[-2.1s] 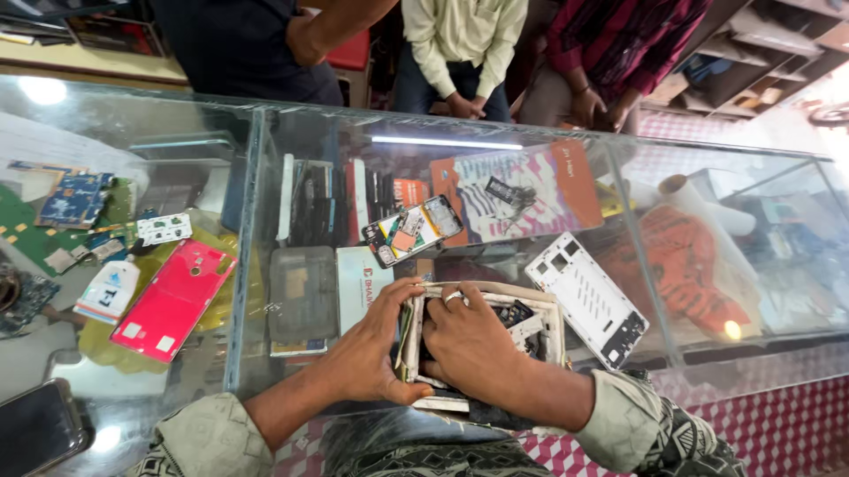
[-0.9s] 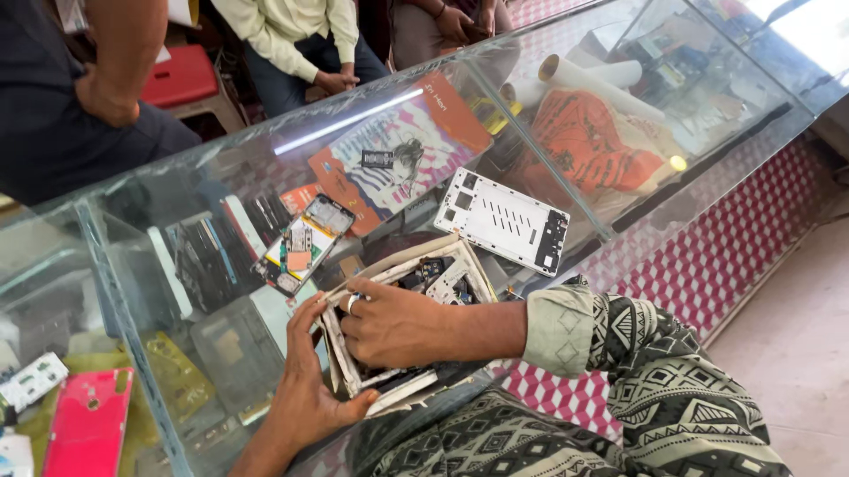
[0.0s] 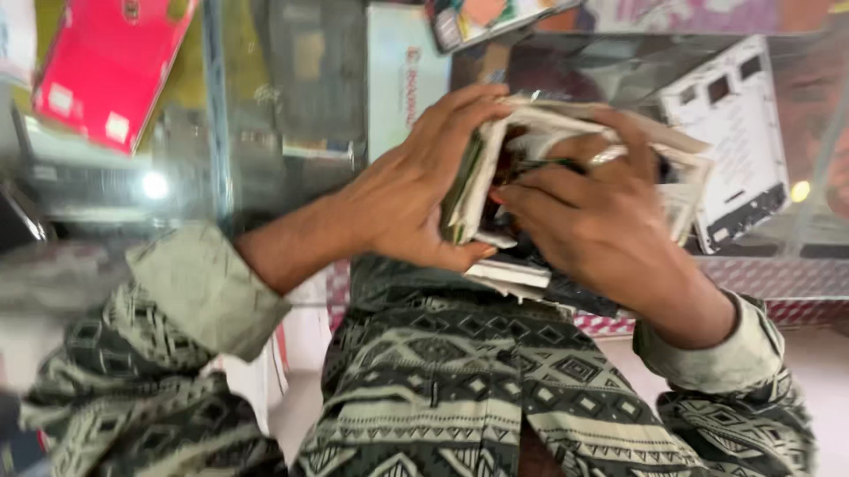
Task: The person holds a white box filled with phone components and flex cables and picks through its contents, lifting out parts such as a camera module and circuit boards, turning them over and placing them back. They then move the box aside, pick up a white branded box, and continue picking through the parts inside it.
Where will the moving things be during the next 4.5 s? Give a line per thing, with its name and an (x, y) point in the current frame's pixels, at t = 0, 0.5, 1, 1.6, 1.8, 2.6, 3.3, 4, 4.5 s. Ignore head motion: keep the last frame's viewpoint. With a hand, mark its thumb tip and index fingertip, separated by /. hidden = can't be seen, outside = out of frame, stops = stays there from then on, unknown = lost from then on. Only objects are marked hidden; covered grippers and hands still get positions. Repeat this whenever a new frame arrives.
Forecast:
worn white parts box: (577, 199) (561, 205) (562, 207) (562, 203) (562, 200) (561, 199) (559, 196) (555, 205) (553, 208)
narrow green circuit board: (547, 166) (586, 162) (605, 152) (623, 130) (629, 118) (638, 111) (640, 116) (647, 141) (646, 140)
curved orange flex cable: hidden (545, 213) (552, 201) (545, 176) (547, 163) (567, 136) (576, 143) (581, 172) (578, 172)
left hand: (477, 249)/(492, 104) (481, 259)/(498, 112) (474, 265)/(503, 140) (510, 215)/(509, 139) (502, 166)/(504, 132) (496, 150)/(487, 117) (485, 178)/(482, 163) (480, 192)/(484, 176) (494, 156)/(487, 142)
right hand: (511, 213)/(504, 198) (548, 218)/(547, 209) (558, 208)/(566, 194) (585, 191)/(583, 170) (593, 185)/(589, 167) (600, 176)/(603, 156) (597, 181)/(610, 166) (605, 202)/(613, 187) (606, 201)/(609, 186)

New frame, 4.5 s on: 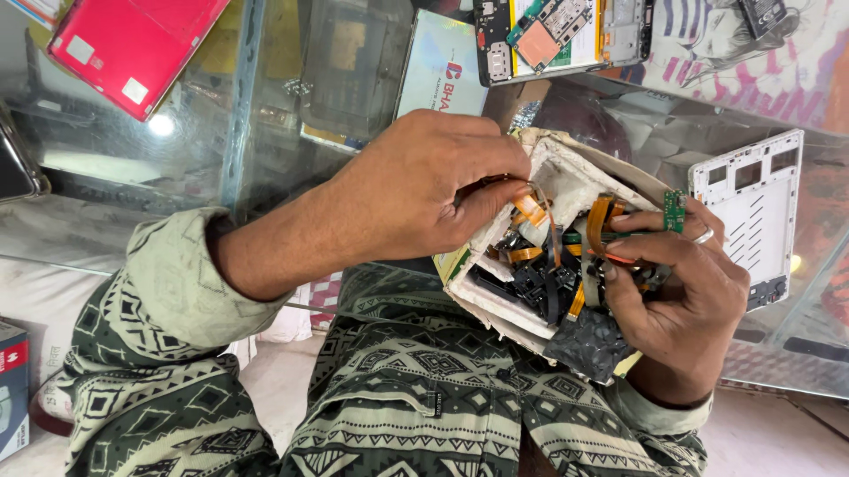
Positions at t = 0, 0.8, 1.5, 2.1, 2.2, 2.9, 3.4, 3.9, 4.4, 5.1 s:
worn white parts box: (564, 254) (561, 236) (564, 245) (573, 238) (573, 238) (571, 238) (566, 248) (580, 242) stops
narrow green circuit board: (673, 211) (668, 189) (664, 197) (663, 200) (662, 200) (660, 201) (667, 204) (732, 218) (597, 209) (589, 216)
curved orange flex cable: (597, 225) (591, 206) (587, 210) (583, 213) (581, 213) (579, 215) (591, 218) (635, 250) (542, 255) (548, 298)
tiny flex cable with silver connector: hidden hidden hidden hidden hidden hidden (512, 202) (520, 210) (558, 193) (562, 216)
left hand: (519, 197)/(515, 182) (536, 161)/(519, 154) (522, 215)/(516, 202) (510, 225)/(496, 210) (510, 221)/(494, 209) (512, 221)/(493, 215) (529, 241)/(521, 220) (543, 198)/(538, 192) (559, 174)/(555, 172) (532, 233)/(554, 216)
right hand: (619, 261)/(625, 247) (608, 235)/(617, 219) (604, 241)/(610, 234) (601, 242)/(606, 236) (599, 241)/(606, 236) (596, 245)/(603, 237) (598, 246)/(610, 231) (634, 267)/(644, 257) (567, 257)/(562, 240) (542, 334)/(575, 234)

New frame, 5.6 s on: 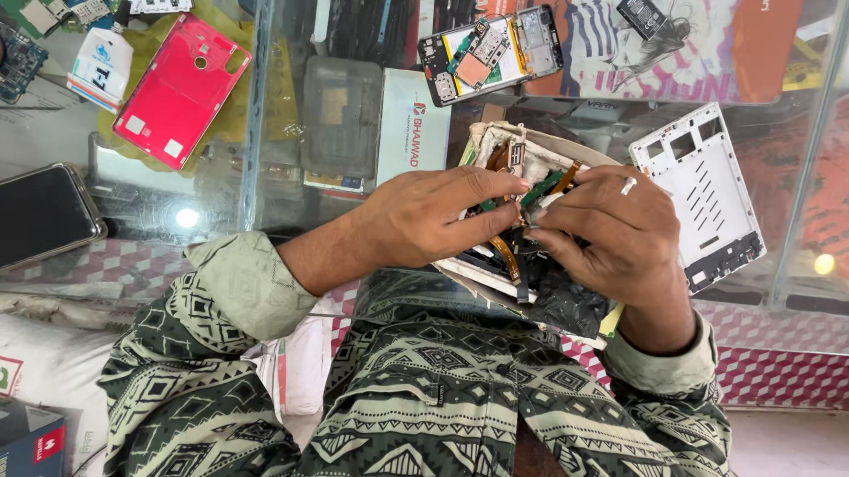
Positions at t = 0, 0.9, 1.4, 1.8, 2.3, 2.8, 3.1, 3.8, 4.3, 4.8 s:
tiny flex cable with silver connector: (521, 212) (516, 209) (535, 191) (537, 193) (534, 199) (537, 199) (544, 203) (549, 197) (543, 194) (536, 199)
left hand: (493, 226)/(513, 208) (506, 222)/(527, 181) (514, 207)/(521, 180) (525, 210)/(541, 173) (506, 212)/(541, 189) (524, 209)/(535, 193) (534, 224)/(535, 198) (534, 214)/(537, 191) (525, 201)/(549, 169) (517, 205)/(537, 114)
right hand: (526, 233)/(544, 218) (565, 190)/(587, 188) (558, 188)/(576, 182) (549, 191)/(568, 190) (540, 204)/(557, 194) (536, 203)/(561, 195) (545, 202)/(566, 198) (552, 193)/(571, 192) (551, 193)/(567, 197) (550, 192)/(560, 201)

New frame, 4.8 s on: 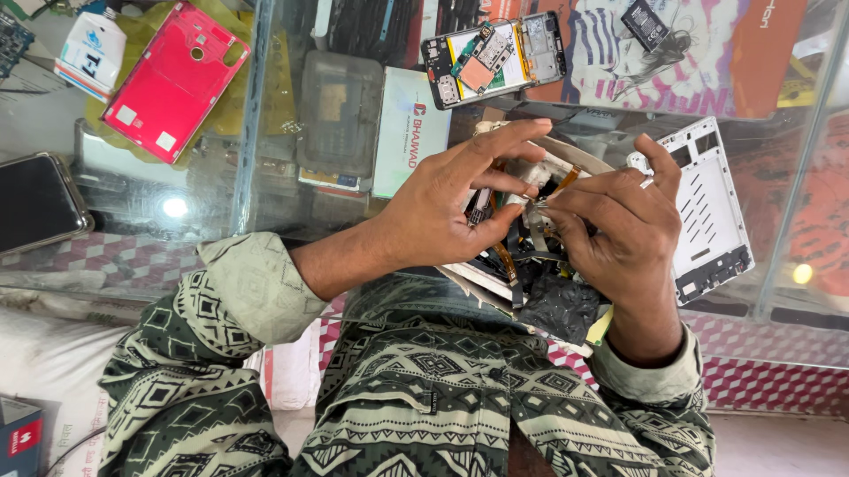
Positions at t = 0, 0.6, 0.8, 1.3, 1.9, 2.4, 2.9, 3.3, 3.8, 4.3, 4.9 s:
narrow green circuit board: hidden hidden (498, 210) (515, 212) (536, 215) (547, 246) hidden hidden hidden hidden hidden
tiny flex cable with silver connector: (533, 205) (534, 211) (512, 170) (532, 169) (526, 186) (513, 205) (513, 180) stops
left hand: (515, 210)/(539, 121) (522, 218)/(535, 131) (505, 177)/(484, 76) (522, 169)/(445, 65) (521, 183)/(493, 68) (512, 209)/(513, 97) (502, 179)/(467, 66) (504, 182)/(461, 73) (503, 181)/(473, 70) stops
right hand: (546, 199)/(557, 208) (539, 207)/(552, 207) (534, 221)/(561, 193) (513, 242)/(496, 220) (595, 273)/(560, 249) (594, 312)/(570, 270) (505, 252)/(512, 222) (526, 225)/(541, 220) (568, 270)/(515, 232) (570, 260)/(537, 211) (568, 289)/(513, 236)

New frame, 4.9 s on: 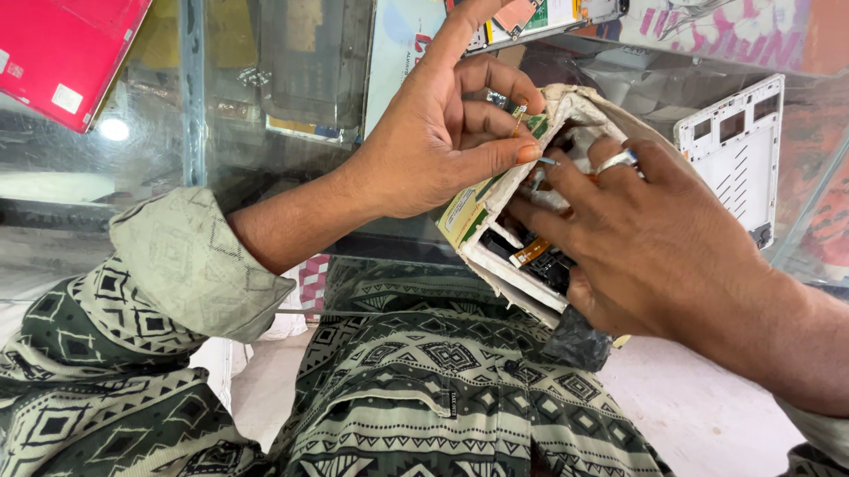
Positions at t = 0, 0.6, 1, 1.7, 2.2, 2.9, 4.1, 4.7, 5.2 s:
worn white parts box: (568, 212) (573, 211) (573, 206) (573, 204) (579, 209) (584, 231) (579, 237) stops
tiny flex cable with silver connector: (536, 151) (529, 136) (526, 134) (540, 154) hidden hidden hidden hidden hidden
white plastic phone frame piece: hidden hidden hidden hidden hidden hidden (654, 251) (552, 226) (568, 227)
left hand: (528, 151)/outside (525, 144)/outside (524, 144)/outside (530, 164)/(525, 27) (549, 179)/(598, 155) (516, 277)/(567, 228) (502, 225)/(532, 223) (474, 223)/(484, 219) (534, 239)/(552, 231)
right hand: (582, 264)/(525, 200) (590, 263)/(548, 192) (586, 253)/(556, 166) (587, 263)/(569, 189) (582, 267)/(581, 210) (589, 299)/(587, 250) (667, 257)/(667, 260) (550, 261)/(547, 248) (568, 313)/(562, 286)

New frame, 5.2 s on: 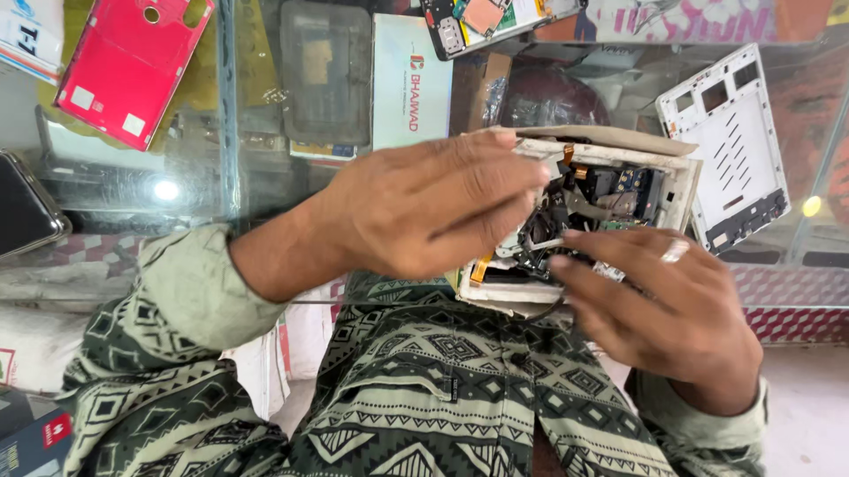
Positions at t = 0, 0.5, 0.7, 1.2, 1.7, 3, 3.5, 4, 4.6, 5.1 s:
worn white parts box: (577, 219) (577, 219) (577, 219) (577, 219) (577, 219) (577, 219) (577, 219) (560, 196) (583, 196) (583, 196)
small green board with shield: hidden (628, 204) (631, 205) (618, 251) (648, 224) hidden hidden hidden (578, 241) (578, 241)
bunch of dark boards and flex cables: (630, 192) (630, 192) (630, 192) (630, 192) (630, 192) (613, 198) (633, 188) (620, 160) (584, 196) (582, 189)
left hand: (511, 202)/(522, 190) (550, 166)/(539, 154) (541, 176)/(543, 164) (500, 240)/(518, 222) (477, 222)/(515, 200) (597, 215)/(605, 168) (618, 206)/(630, 159) (603, 172)/(583, 155) (547, 220)/(583, 212) (542, 215)/(571, 195)
right hand: (569, 289)/(556, 259) (631, 218)/(650, 196) (645, 232)/(675, 208) (597, 258)/(622, 215) (656, 246)/(663, 227) (655, 227)/(663, 196) (538, 378)/(528, 358) (472, 297)/(464, 262) (708, 232)/(707, 224) (625, 194)/(625, 196)

